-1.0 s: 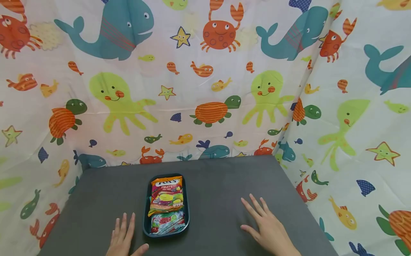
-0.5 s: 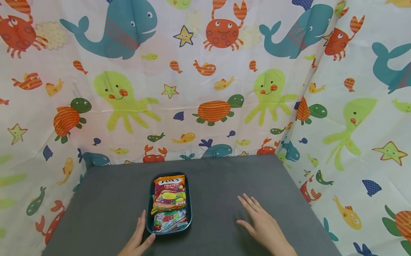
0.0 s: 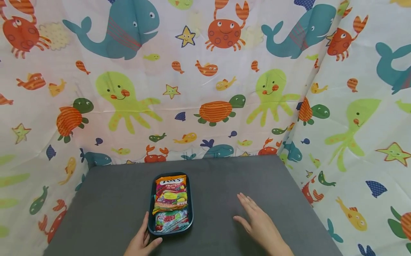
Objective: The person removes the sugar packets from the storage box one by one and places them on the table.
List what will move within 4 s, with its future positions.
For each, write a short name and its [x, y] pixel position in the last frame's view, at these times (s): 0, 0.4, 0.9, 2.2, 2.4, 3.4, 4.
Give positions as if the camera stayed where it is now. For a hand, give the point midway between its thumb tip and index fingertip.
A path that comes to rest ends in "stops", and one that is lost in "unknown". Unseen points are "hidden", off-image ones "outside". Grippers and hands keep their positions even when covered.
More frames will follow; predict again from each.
right hand: [236, 206] [234, 204] [230, 200] [210, 190] [208, 188] [194, 186] [190, 184]

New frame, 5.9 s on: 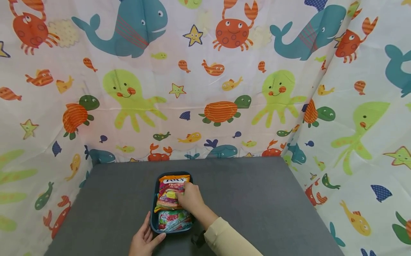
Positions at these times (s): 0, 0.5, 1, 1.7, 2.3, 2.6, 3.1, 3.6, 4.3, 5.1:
orange Fox's Fruits candy packet: [172, 193] [172, 192] [172, 194] [172, 193] [173, 192] [176, 187] [184, 181] [194, 179] [210, 178] [212, 186]
right hand: [182, 187] [185, 184] [185, 183] [184, 184] [185, 181] [188, 177] [196, 171] [207, 169] [223, 170] [224, 177]

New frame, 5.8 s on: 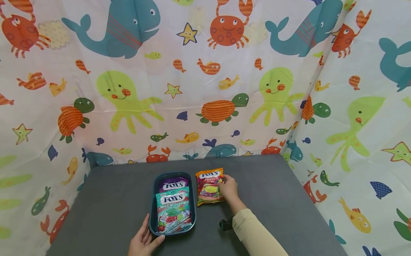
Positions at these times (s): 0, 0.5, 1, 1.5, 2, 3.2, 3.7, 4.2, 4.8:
right hand: [221, 177] [223, 178] [218, 174] [205, 178] [194, 183] [178, 198] [181, 197] stops

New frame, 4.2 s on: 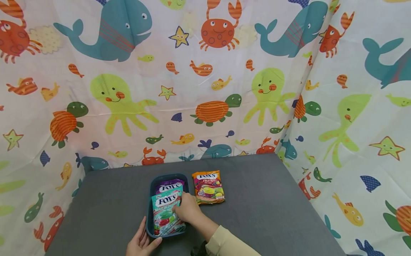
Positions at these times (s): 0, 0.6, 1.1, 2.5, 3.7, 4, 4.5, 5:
teal Fox's Mint Blossom candy packet: [168, 212] [168, 211] [168, 210] [180, 205] [209, 192] [219, 187] [232, 182] [240, 179]
right hand: [179, 199] [178, 197] [176, 203] [190, 194] [220, 183] [230, 179] [243, 174] [251, 172]

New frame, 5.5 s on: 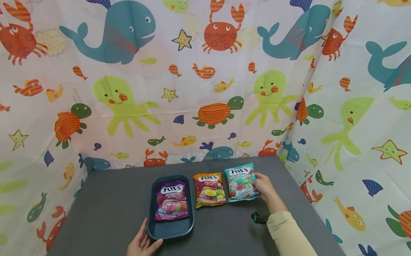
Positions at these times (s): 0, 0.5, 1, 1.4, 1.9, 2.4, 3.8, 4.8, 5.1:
right hand: [253, 175] [251, 176] [252, 176] [250, 173] [235, 173] [212, 178] [177, 195] [181, 194] [177, 197]

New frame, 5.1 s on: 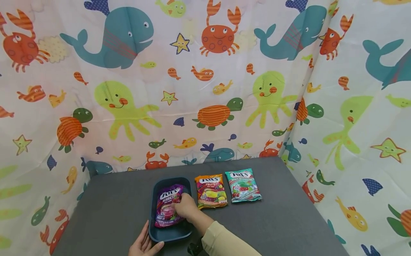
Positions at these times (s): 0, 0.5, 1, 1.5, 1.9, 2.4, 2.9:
purple Fox's Berries candy packet: [170, 205] [170, 204] [171, 201] [179, 199] [197, 202] [211, 208] [217, 220]
right hand: [178, 199] [179, 197] [182, 192] [193, 190] [209, 193] [223, 200] [227, 213]

